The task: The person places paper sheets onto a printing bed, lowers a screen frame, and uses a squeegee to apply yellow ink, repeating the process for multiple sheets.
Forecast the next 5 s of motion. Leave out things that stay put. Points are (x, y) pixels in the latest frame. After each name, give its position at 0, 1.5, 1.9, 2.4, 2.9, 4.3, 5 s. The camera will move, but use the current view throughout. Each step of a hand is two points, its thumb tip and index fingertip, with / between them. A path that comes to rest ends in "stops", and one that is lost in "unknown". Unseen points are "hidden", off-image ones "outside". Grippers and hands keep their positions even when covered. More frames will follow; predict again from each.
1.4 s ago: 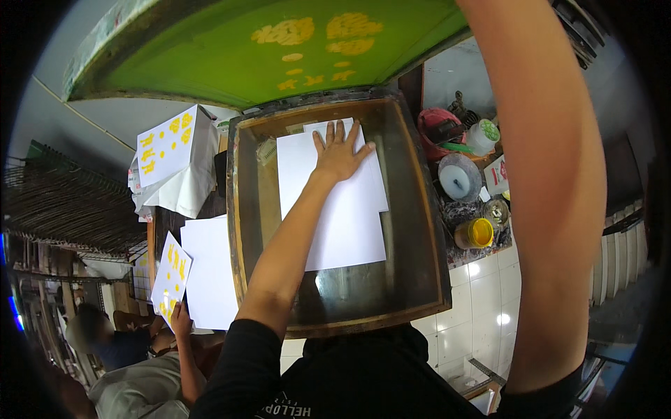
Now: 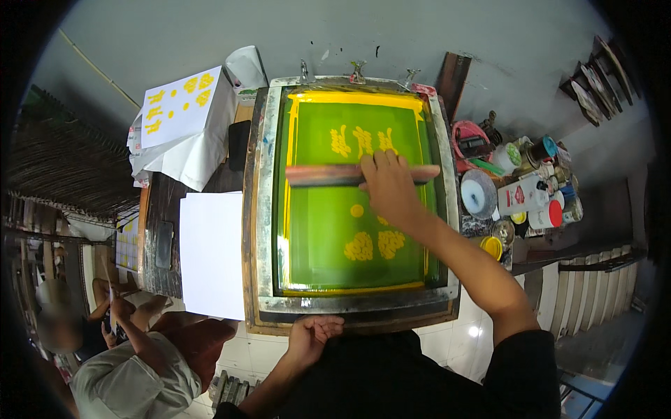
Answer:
green screen frame with yellow ink: (356, 196) (363, 192) (370, 95) (370, 35) (366, 67) (354, 198) (354, 190)
wooden squeegee: (362, 175) (381, 94) (459, 17) outside outside (441, 205) (441, 204)
white paper sheet for yellow print: hidden hidden (388, 237) (298, 228) (208, 258) (108, 270) (108, 270)
left hand: (317, 318)/(335, 319) (319, 345)/(339, 311) (308, 279)/(332, 173) (249, 261)/(245, 255) (170, 271)/(161, 258) (325, 310)/(338, 307) (195, 236)/(218, 221)
right hand: (365, 184)/(367, 168) (395, 108)/(400, 87) (533, 61)/(534, 45) outside (521, 21)/outside (453, 223)/(467, 215) (494, 265)/(499, 255)

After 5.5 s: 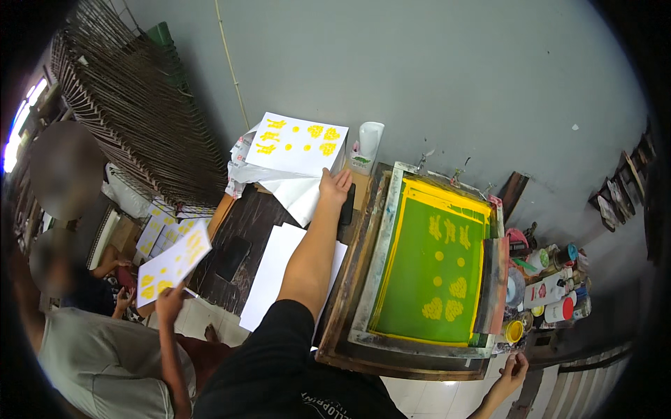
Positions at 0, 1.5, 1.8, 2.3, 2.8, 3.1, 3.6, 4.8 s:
white paper sheet for yellow print: (297, 145) (281, 312) (270, 305) (279, 291) (286, 291) (271, 289) (264, 289) (269, 284)
stack of blank white paper: (278, 274) (278, 274) (278, 274) (336, 281) (304, 284) (284, 283) (274, 283) (276, 277)
left hand: (323, 168)/(332, 171) (231, 337)/(238, 335) (229, 326)/(237, 325) (244, 287)/(252, 287) (253, 281)/(269, 283) (237, 282)/(253, 280) (230, 296)/(236, 283) (234, 284)/(233, 273)
right hand: (513, 356)/(517, 355) (317, 388)/(323, 381) (299, 367)/(300, 360) (309, 313)/(336, 309) (316, 291)/(334, 301) (297, 289)/(323, 299) (283, 294)/(314, 290) (284, 276)/(306, 264)

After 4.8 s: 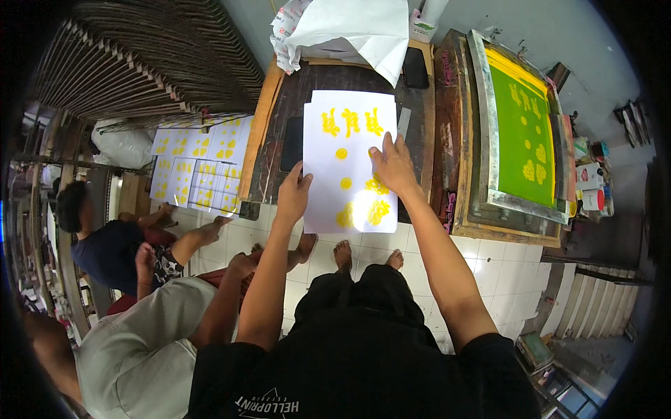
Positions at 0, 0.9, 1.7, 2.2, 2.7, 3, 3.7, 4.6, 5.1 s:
white paper sheet for yellow print: (350, 166) (349, 163) (346, 166) (338, 158) (353, 155) (353, 167) stops
green screen frame with flower stencil: hidden hidden hidden hidden hidden hidden (463, 275) (412, 318) (405, 307)
left hand: (311, 176)/(303, 163) (303, 177)/(301, 176) (314, 188)/(302, 174) (319, 175)/(308, 158) (386, 227)/(377, 247) (366, 319)/(358, 332) (310, 265)/(280, 248) (361, 326)/(364, 316) (397, 325)/(369, 320)
right hand: (374, 150)/(390, 134) (378, 152)/(394, 133) (376, 156)/(388, 138) (423, 274)/(419, 268) (503, 256)/(508, 251) (503, 227)/(505, 221) (470, 286)/(465, 269) (443, 351)/(432, 338) (465, 311)/(457, 308)

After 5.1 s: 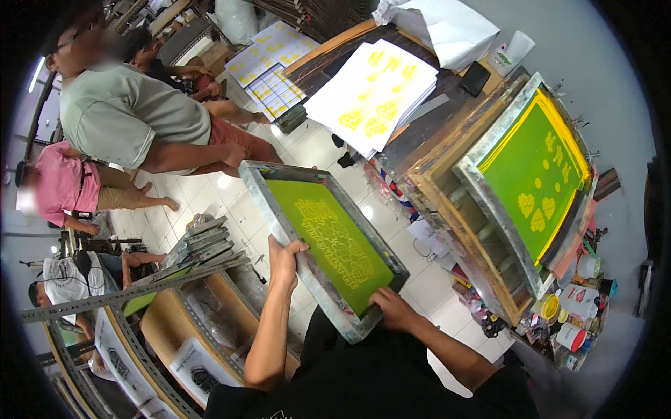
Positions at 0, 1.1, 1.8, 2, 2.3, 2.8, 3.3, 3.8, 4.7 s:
green screen frame with flower stencil: (325, 246) (313, 51) (355, 78) (355, 83) (344, 83) (355, 91) (360, 93) (355, 90) (349, 104)
left hand: (303, 244)/(286, 226) (124, 50)/(138, 19) (291, 57)/(301, 52) (294, 66)/(304, 60) (277, 68)/(286, 63) (289, 68)/(302, 60) (300, 69)/(312, 61) (294, 68)/(306, 61) (286, 82)/(297, 77)
right hand: (376, 316)/(371, 303) (398, 133)/(393, 123) (400, 134)/(410, 139) (403, 137)/(412, 142) (386, 138)/(395, 145) (383, 157)/(393, 163) (393, 154)/(404, 163) (392, 152)/(402, 158) (388, 167)/(406, 173)

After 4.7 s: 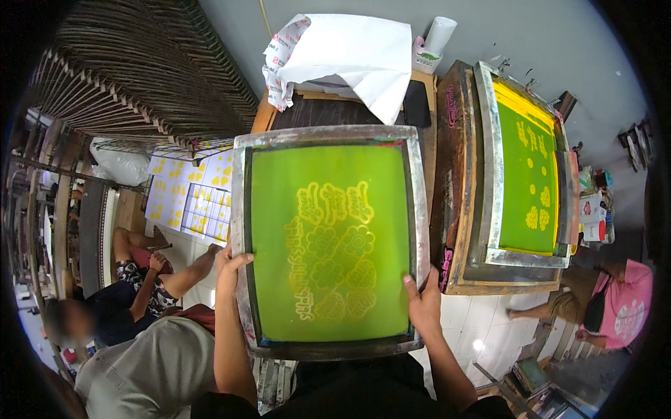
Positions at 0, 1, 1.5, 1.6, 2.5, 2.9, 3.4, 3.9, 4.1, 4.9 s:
white paper sheet for yellow print: hidden hidden (351, 209) (346, 209) (342, 208) (339, 264) hidden hidden hidden hidden
green screen frame with flower stencil: (330, 241) (327, 221) (202, 228) (190, 218) (184, 83) (258, 106) (289, 209) (317, 238) (320, 225) (321, 218)
left hand: (248, 259)/(249, 238) (248, 247)/(247, 224) (120, 333)/(102, 305) (103, 336)/(89, 311) (64, 157)/(74, 136) (112, 137)/(124, 117) (173, 210)/(180, 182) (241, 212)/(248, 194) (248, 207)/(253, 190) (242, 214)/(247, 195)
right hand: (411, 277)/(424, 265) (414, 255)/(429, 245) (391, 248)/(403, 242) (383, 249)/(389, 245) (375, 258)/(371, 267) (361, 265)/(356, 275) (388, 289)/(395, 264) (373, 308)/(384, 299) (382, 294)/(392, 287) (384, 290)/(395, 281)

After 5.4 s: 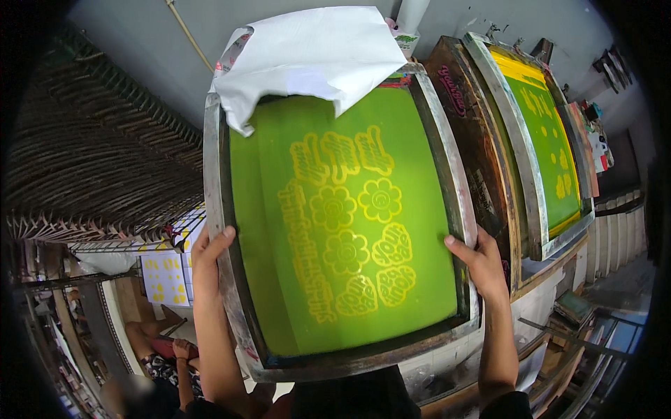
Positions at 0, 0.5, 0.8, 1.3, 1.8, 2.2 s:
green screen frame with flower stencil: (341, 225) (346, 257) (348, 258) (350, 255) (351, 251) (348, 247)
left hand: (230, 234)/(229, 216) (256, 288)/(248, 261) (261, 289)/(252, 262) (262, 289)/(253, 261) (265, 287)/(257, 259) (257, 288)/(252, 261)
right hand: (450, 243)/(452, 230) (444, 299)/(449, 283) (443, 297)/(448, 283) (446, 299)/(452, 283) (446, 296)/(454, 279) (449, 287)/(456, 267)

